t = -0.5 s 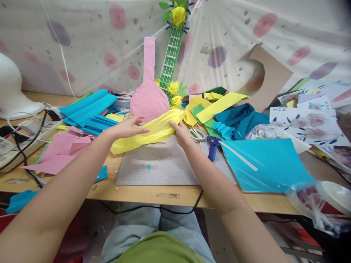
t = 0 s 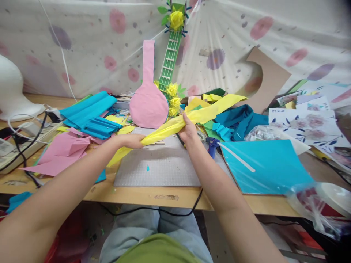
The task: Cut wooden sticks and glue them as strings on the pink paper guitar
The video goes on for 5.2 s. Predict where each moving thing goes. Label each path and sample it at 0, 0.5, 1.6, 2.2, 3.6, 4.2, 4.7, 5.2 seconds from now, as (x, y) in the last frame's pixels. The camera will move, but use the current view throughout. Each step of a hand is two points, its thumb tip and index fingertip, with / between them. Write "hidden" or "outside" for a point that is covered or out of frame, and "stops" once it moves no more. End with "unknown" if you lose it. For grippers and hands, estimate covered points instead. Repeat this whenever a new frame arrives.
large yellow crepe paper sheet: (148, 139) (121, 139) (76, 159) (63, 163) (86, 152) (127, 146) (127, 145) (119, 145)
white-handled scissors: (200, 136) (200, 136) (191, 133) (187, 131) (184, 127) (184, 128) (191, 125) (190, 128)
left hand: (142, 147)/(149, 143) (111, 147)/(117, 136) (142, 139)/(139, 140) (134, 131)/(131, 129) (141, 132)/(138, 130) (156, 136)/(153, 140) (150, 142)/(145, 145) (140, 125)/(141, 129)
right hand: (183, 114)/(182, 114) (178, 119)/(177, 122) (192, 134)/(193, 131) (192, 136)/(194, 130) (185, 135)/(187, 132) (179, 128)/(182, 129) (183, 124)/(190, 126) (183, 125)/(185, 128)

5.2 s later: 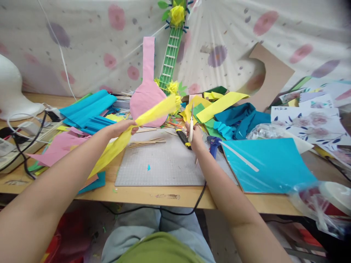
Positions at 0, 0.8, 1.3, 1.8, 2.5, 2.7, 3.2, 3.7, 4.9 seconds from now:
large yellow crepe paper sheet: (120, 145) (125, 149) (122, 150) (109, 128) (81, 112) (86, 111) stops
small yellow crepe paper piece: hidden hidden hidden (160, 128) (160, 128) (160, 128) (159, 128) (161, 134) (158, 144)
white-handled scissors: (191, 127) (157, 139) (156, 141) (174, 131) (189, 129) (187, 129) (192, 133) stops
bunch of wooden sticks: (147, 142) (147, 142) (147, 142) (147, 142) (147, 142) (147, 142) (144, 140) (134, 136) (126, 140)
left hand: (141, 124)/(141, 128) (148, 132)/(147, 134) (148, 135)/(143, 137) (130, 112)/(128, 112) (122, 116)/(126, 108) (132, 115)/(133, 114) (142, 141)/(142, 141) (132, 133)/(132, 134) (147, 152)/(146, 143)
right hand: (184, 123)/(186, 127) (151, 145)/(157, 143) (150, 143)/(158, 146) (169, 132)/(174, 135) (194, 129)/(196, 126) (194, 129)/(194, 125) (167, 131)/(166, 132) (166, 142)/(164, 140) (172, 150)/(171, 150)

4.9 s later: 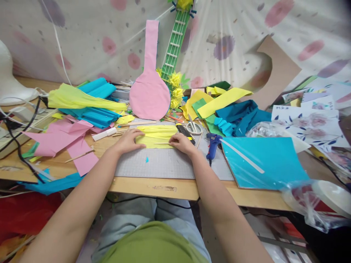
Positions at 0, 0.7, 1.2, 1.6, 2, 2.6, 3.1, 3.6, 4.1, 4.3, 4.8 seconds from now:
thin wooden stick: hidden hidden hidden hidden (150, 121) (179, 113) (168, 128) (179, 123) (160, 138) (155, 141) (152, 133)
left hand: (145, 144)/(145, 135) (153, 142)/(156, 135) (129, 131)/(127, 131) (128, 130)/(127, 131) (123, 125)/(121, 127) (150, 133)/(152, 131) (155, 147)/(156, 148) (153, 141)/(155, 140) (153, 146)/(149, 126) (152, 147)/(151, 128) (141, 128)/(138, 131)
right hand: (170, 144)/(170, 144) (171, 144)/(169, 145) (169, 138)/(167, 138) (160, 122)/(159, 123) (157, 122)/(157, 121) (171, 117)/(168, 118) (173, 133)/(169, 131) (178, 124)/(177, 125) (163, 135)/(158, 138) (161, 138)/(158, 145) (166, 140)/(166, 140)

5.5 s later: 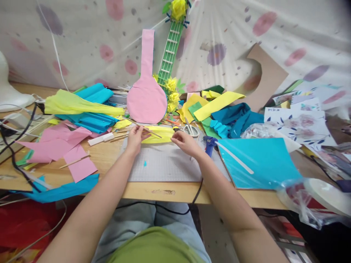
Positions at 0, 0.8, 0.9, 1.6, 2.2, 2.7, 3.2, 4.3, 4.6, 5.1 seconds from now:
blue hot glue gun: (210, 144) (212, 131) (211, 124) (191, 128) (200, 125) (185, 131) (170, 142) (176, 142) (180, 141) (179, 134)
thin wooden stick: (146, 129) (141, 128) (142, 128) (109, 123) (108, 117) (140, 128) (143, 132) (200, 129) (189, 122) (145, 126)
left hand: (144, 126)/(143, 128) (141, 125)/(142, 124) (142, 126)/(143, 124) (112, 122)/(113, 120) (111, 118)/(112, 116) (141, 124)/(141, 122) (145, 130)/(145, 128) (194, 136)/(192, 135) (192, 126)/(189, 127) (148, 125)/(149, 123)
right hand: (171, 140)/(172, 141) (203, 134)/(204, 134) (201, 129)/(201, 127) (185, 129)/(186, 128) (194, 127)/(194, 127) (180, 135)/(180, 139) (166, 148)/(170, 150) (170, 141)/(171, 143) (171, 139)/(172, 143) (177, 138)/(175, 143)

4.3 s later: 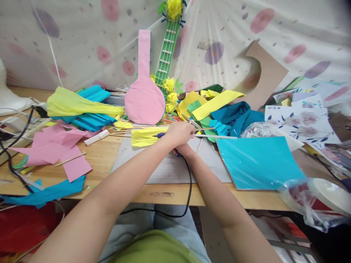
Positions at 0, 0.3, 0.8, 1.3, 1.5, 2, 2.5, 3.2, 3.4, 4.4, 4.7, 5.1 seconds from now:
blue hot glue gun: (174, 143) (179, 142) (177, 135) (170, 143) (169, 144) (168, 144) (167, 144) (166, 142) stops
thin wooden stick: (199, 129) (186, 123) (143, 128) (144, 134) (144, 134) (144, 135) (146, 136) stops
left hand: (192, 137)/(190, 136) (190, 127)/(187, 128) (145, 127)/(147, 125) (147, 132)/(147, 132) (147, 132)/(147, 132) (147, 132)/(148, 132) (149, 133)/(149, 134) (150, 134)/(150, 135) stops
right hand: (168, 142)/(169, 144) (169, 141)/(170, 145) (175, 139)/(173, 144) (169, 149)/(173, 153) (167, 150)/(172, 153) (166, 150)/(171, 152) (165, 150)/(170, 151) (163, 148)/(164, 148) (163, 148)/(164, 147) (161, 148)/(159, 141) stops

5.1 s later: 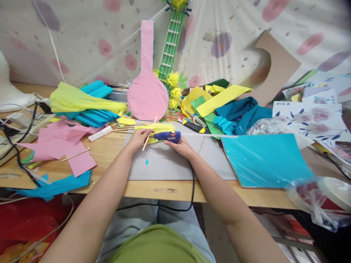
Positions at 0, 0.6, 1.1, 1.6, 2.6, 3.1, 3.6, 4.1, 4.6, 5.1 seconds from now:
blue hot glue gun: (168, 137) (169, 136) (172, 134) (175, 132) (182, 128) (191, 128) stops
thin wooden stick: (150, 134) (150, 134) (150, 135) (151, 136) (152, 136) (152, 136) (148, 130) (148, 127) (146, 126) (155, 118)
left hand: (153, 130)/(155, 133) (152, 129)/(154, 134) (153, 130)/(152, 137) (154, 131)/(156, 136) (155, 133)/(157, 138) (154, 132)/(156, 136) (149, 126)/(152, 131) (148, 124)/(151, 126) (143, 121)/(149, 123) (145, 132)/(146, 133)
right hand: (164, 141)/(162, 136) (165, 141)/(163, 136) (167, 139)/(166, 136) (170, 136)/(170, 135) (176, 130)/(177, 129) (184, 129)/(186, 131) unknown

